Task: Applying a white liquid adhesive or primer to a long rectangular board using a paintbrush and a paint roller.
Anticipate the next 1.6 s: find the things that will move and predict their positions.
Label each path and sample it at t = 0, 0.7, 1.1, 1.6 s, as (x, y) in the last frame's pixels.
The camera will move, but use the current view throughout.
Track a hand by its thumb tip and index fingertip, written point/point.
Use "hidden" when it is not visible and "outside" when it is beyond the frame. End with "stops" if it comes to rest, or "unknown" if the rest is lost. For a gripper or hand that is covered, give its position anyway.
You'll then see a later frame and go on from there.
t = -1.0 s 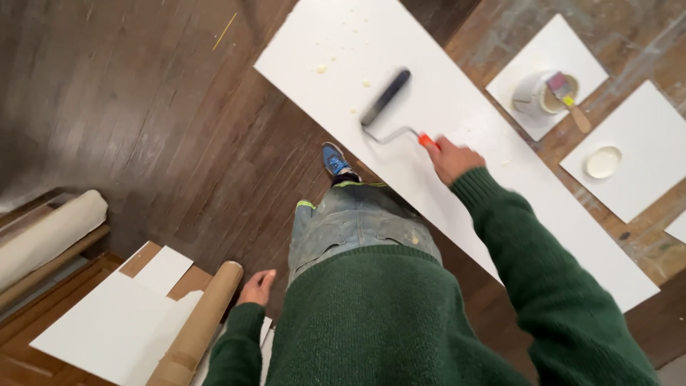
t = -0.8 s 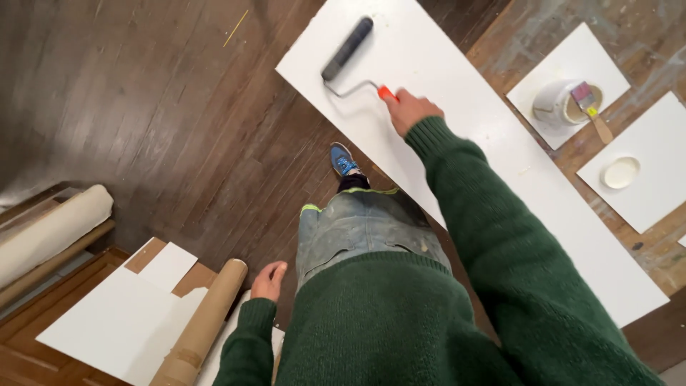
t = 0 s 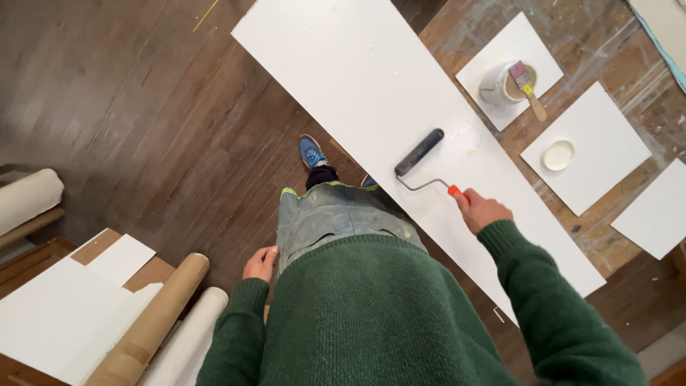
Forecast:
paint roller with orange handle: (418, 155) (271, 40) (339, 103) (376, 129)
left hand: (274, 248)/(271, 249) (260, 270)/(265, 273) (265, 256)/(265, 259) (273, 256)/(272, 258)
right hand: (458, 195)/(466, 199) (305, 78)/(323, 93) (373, 146)/(385, 154) (403, 176)/(412, 186)

